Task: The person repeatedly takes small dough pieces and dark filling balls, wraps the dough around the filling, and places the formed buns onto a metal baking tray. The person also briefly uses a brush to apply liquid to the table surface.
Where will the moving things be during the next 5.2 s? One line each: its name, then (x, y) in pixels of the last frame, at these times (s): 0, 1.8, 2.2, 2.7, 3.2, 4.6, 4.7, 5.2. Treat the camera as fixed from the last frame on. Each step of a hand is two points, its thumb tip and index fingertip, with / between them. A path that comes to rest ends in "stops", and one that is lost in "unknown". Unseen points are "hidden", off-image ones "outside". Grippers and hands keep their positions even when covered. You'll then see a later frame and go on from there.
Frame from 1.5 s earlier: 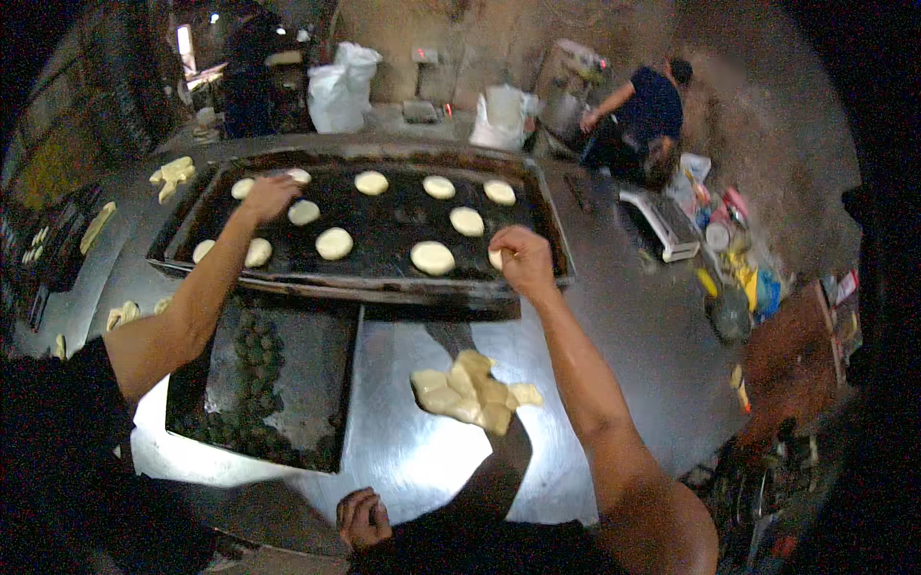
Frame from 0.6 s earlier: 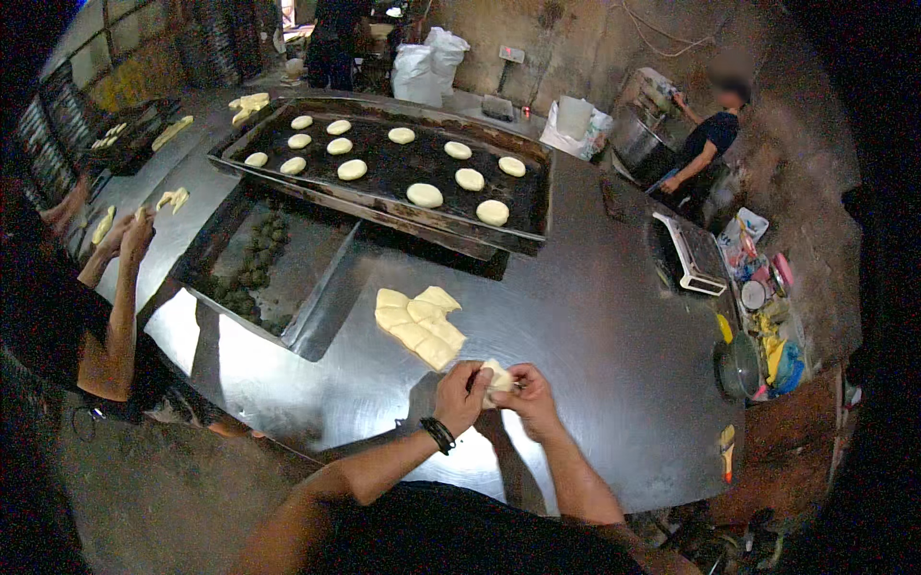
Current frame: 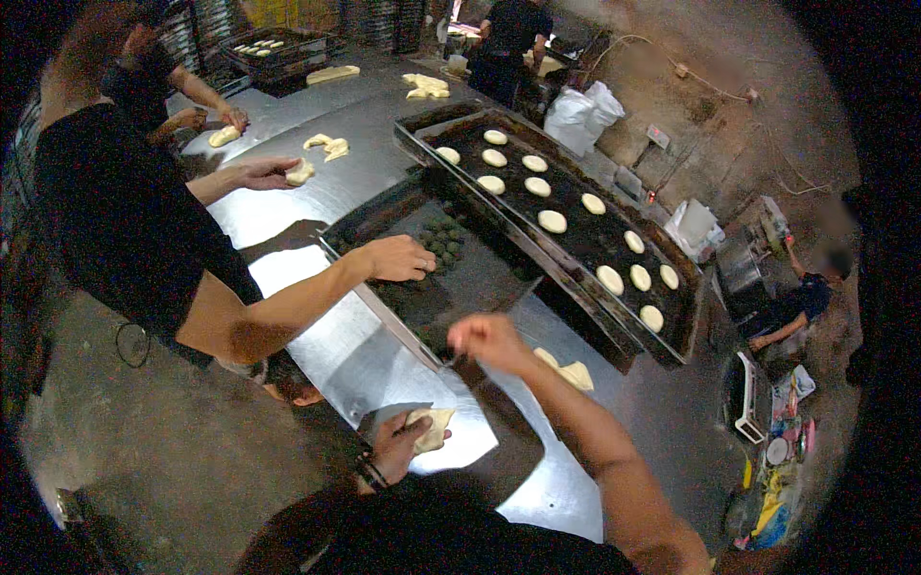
dough piece formed into a bun: (429, 428) (505, 471) (496, 467) (498, 471) hidden (629, 407) stops
dough piece formed into a bun: hidden hidden hidden hidden hidden (548, 372) (558, 374) (660, 438)
left hand: (426, 419)/(437, 413) (509, 473)/(505, 457) (482, 467)/(491, 464) (489, 462)/(488, 453) (395, 409)/(398, 406) (556, 425)/(552, 389) (563, 422)/(563, 384) (599, 414)/(588, 403)
right hand: (459, 345)/(456, 342) (509, 472)/(510, 466) (492, 470)/(491, 459) (498, 462)/(502, 455) (453, 439)/(470, 411) (541, 372)/(549, 362) (558, 375)/(564, 371) (653, 445)/(667, 429)

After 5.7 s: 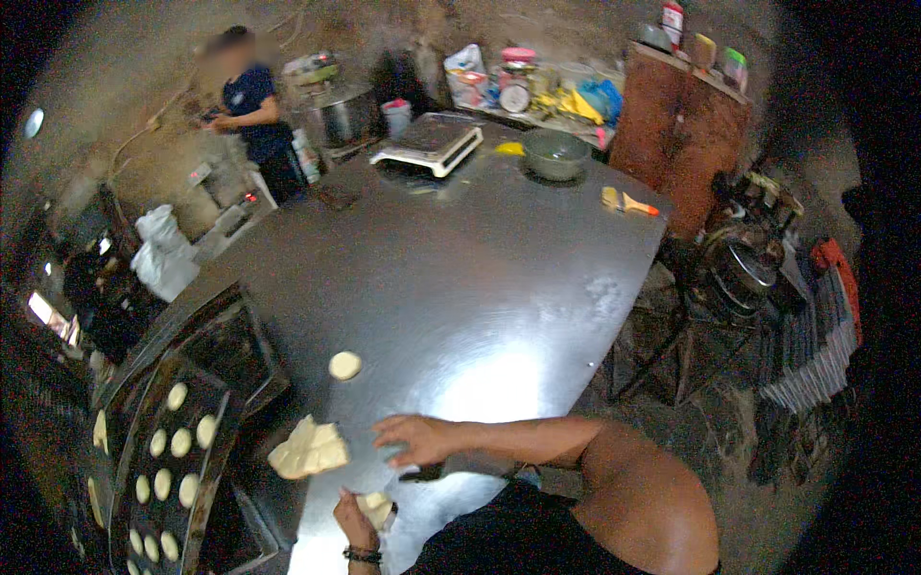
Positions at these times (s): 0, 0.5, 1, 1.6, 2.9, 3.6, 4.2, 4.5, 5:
dough piece formed into a bun: (374, 509) hidden hidden hidden (432, 552) hidden hidden hidden hidden
pastry brush with orange-tipped handle: (627, 203) (627, 203) (627, 203) (611, 262) (487, 158) (467, 179) (298, 296) (350, 206) (272, 264)
left hand: (344, 489)/(364, 503) (377, 505)/(370, 519) (354, 507)/(348, 520) (367, 501)/(363, 511) (416, 547)/(416, 562) (421, 539)/(418, 550) (431, 514)/(441, 520) (447, 502)/(454, 505) (448, 526)/(464, 524)
right hand: (398, 465)/(377, 439) (600, 224)/(614, 205) (592, 215)/(612, 201) (594, 283)/(609, 266) (488, 165)/(489, 153) (476, 186)/(478, 182) (300, 308)/(300, 309) (354, 222)/(359, 222) (282, 272)/(273, 268)

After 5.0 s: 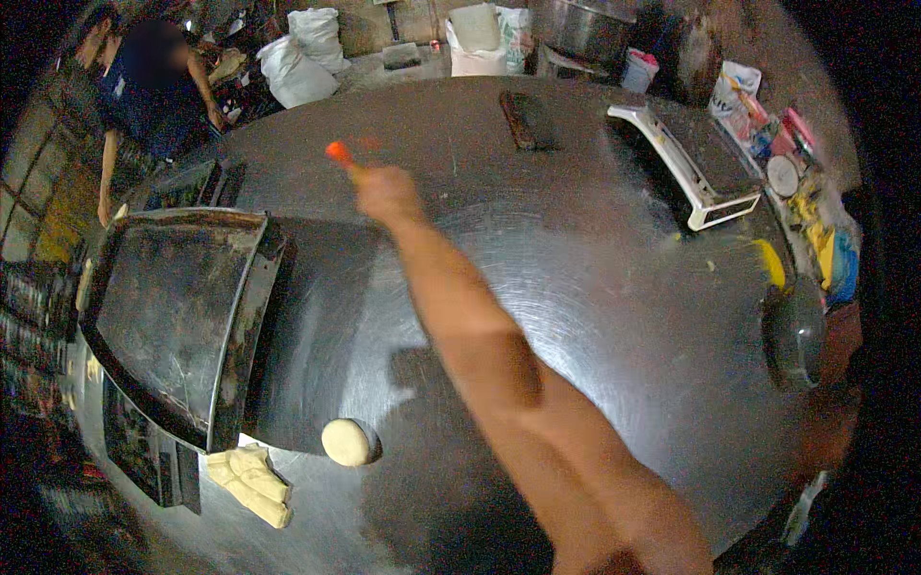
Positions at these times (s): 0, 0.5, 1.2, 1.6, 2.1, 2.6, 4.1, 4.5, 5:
dough piece formed into a bun: (345, 441) (345, 441) (345, 441) (345, 441) (345, 441) (345, 441) (345, 441) (345, 441) (248, 400)
pastry brush with orange-tipped handle: (358, 174) (414, 209) (503, 153) (544, 247) (752, 352) (553, 442) (676, 508) (696, 488) (696, 488)
left hand: outside (337, 573)/outside outside outside outside outside outside outside outside
right hand: (378, 183)/(370, 168) (420, 211)/(417, 202) (509, 166)/(512, 165) (540, 269)/(547, 266) (739, 360)/(744, 358) (571, 472)/(572, 454) (646, 540)/(635, 543) (413, 435)/(433, 422) (251, 395)/(265, 378)

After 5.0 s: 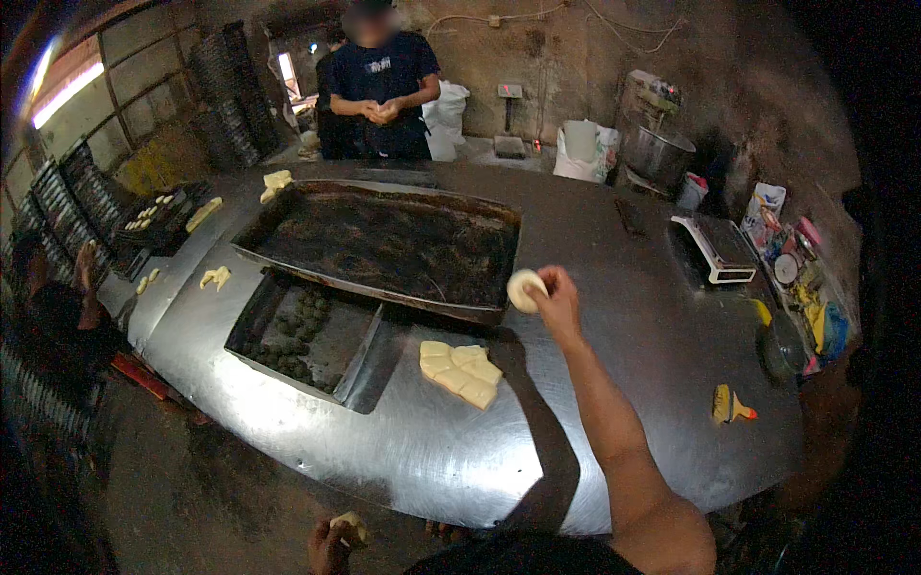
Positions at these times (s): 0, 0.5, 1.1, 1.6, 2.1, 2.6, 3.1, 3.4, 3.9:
dough piece formed into a bun: (525, 290) (473, 270) stops
dough piece formed into a bun: (348, 529) (357, 493) (305, 432) (308, 427) (288, 426) (395, 441) (424, 446) (439, 458) (437, 449)
dark filling ball: hidden hidden hidden hidden (314, 346) (397, 437) hidden hidden hidden
left hand: (341, 524)/(354, 524) (350, 491)/(363, 493) (300, 420)/(311, 425) (305, 424)/(318, 423) (285, 420)/(288, 413) (380, 433)/(392, 424) (407, 420)/(437, 423) (437, 461)/(438, 452) (433, 456)/(432, 442)
right hand: (522, 291)/(535, 282) (423, 322)/(435, 300) (398, 325)/(408, 306) (325, 451)/(322, 444) (314, 358)/(311, 342) (406, 432)/(404, 418) (433, 455)/(425, 440) (440, 467)/(439, 452) (449, 453)/(448, 445)

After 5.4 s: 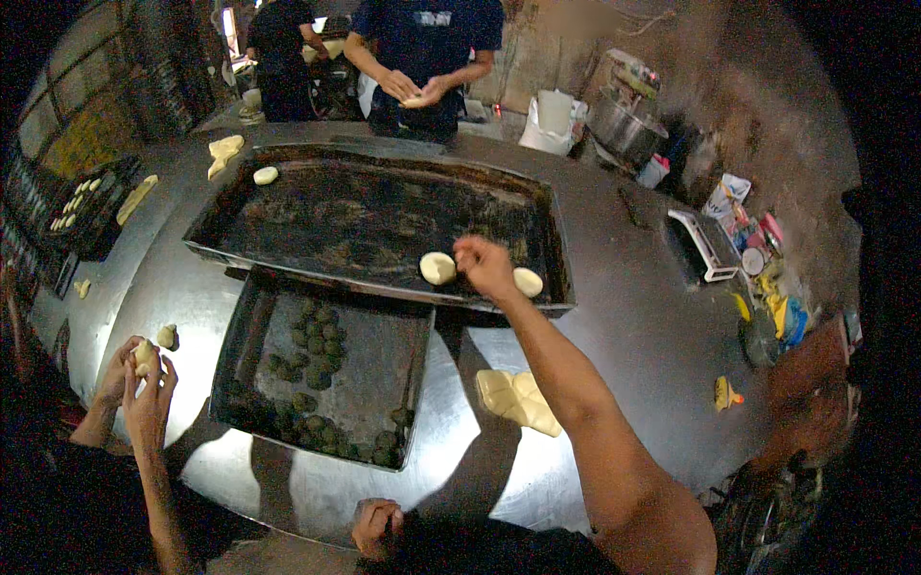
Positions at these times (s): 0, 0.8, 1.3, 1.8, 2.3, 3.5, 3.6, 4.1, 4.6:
small pale dough piece: hidden (521, 396) (621, 408) (618, 475) (514, 502) (459, 469) stops
small pale dough piece: hidden (510, 380) (624, 379) (631, 457) (647, 407) (591, 355) stops
small pale dough piece: hidden hidden hidden hidden hidden (652, 471) (634, 471) (544, 495) (524, 462)
small pale dough piece: hidden hidden hidden hidden hidden (643, 445) (638, 440) (692, 352) (589, 392)
left hand: (395, 511)/(393, 510) (529, 424)/(495, 400) (539, 415)/(500, 380) (621, 469)/(607, 463) (528, 495)/(513, 489) (553, 431)/(539, 403) (610, 458)/(597, 433) (543, 497)/(532, 480) (489, 438)/(468, 423)
right hand: (462, 255)/(461, 244) (512, 398)/(512, 377) (623, 404)/(609, 387) (626, 471)/(625, 445) (656, 413)/(661, 391) (654, 464)/(631, 429) (651, 466)/(635, 425) (679, 374)/(687, 361) (481, 372)/(488, 352)

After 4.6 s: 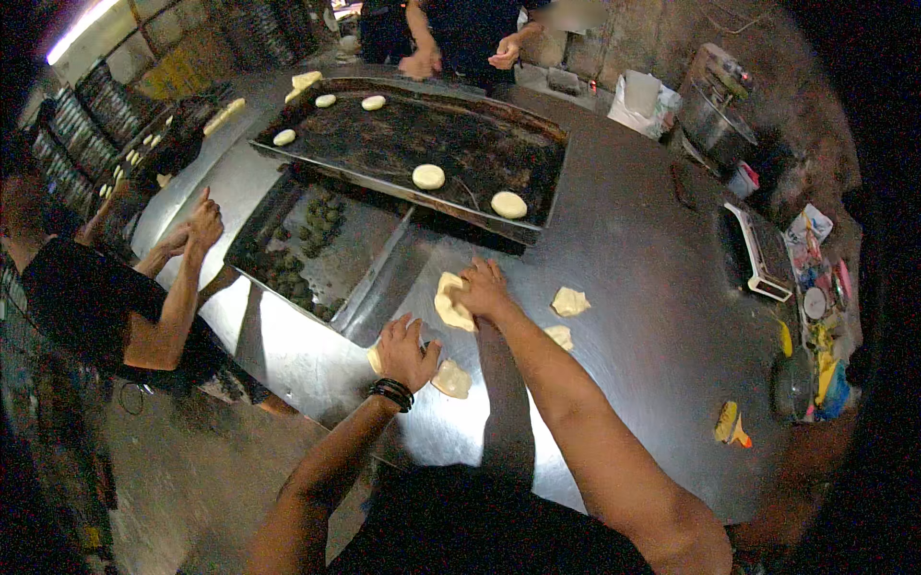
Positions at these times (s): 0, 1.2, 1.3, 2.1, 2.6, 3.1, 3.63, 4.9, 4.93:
dark filling ball: hidden hidden hidden (318, 259) (387, 397) hidden hidden hidden hidden
small pale dough piece: (455, 287) (482, 313) stops
dough piece formed into a bun: (455, 312) (471, 384) (433, 394) (255, 353) (373, 402) (392, 437) (385, 441) (507, 431) (506, 428)
left hand: (434, 344)/(420, 323) (477, 341)/(476, 349) (436, 345)/(438, 356) (266, 353)/(280, 344) (379, 394)/(388, 374) (395, 410)/(418, 403) (393, 440)/(405, 428) (425, 387)/(425, 364) (441, 382)/(441, 357)
right hand: (454, 284)/(466, 268) (480, 380)/(489, 358) (452, 381)/(457, 362) (313, 273)/(314, 255) (398, 393)/(402, 380) (427, 440)/(422, 428) (407, 440)/(405, 424) (499, 393)/(513, 369) (505, 396)/(518, 372)

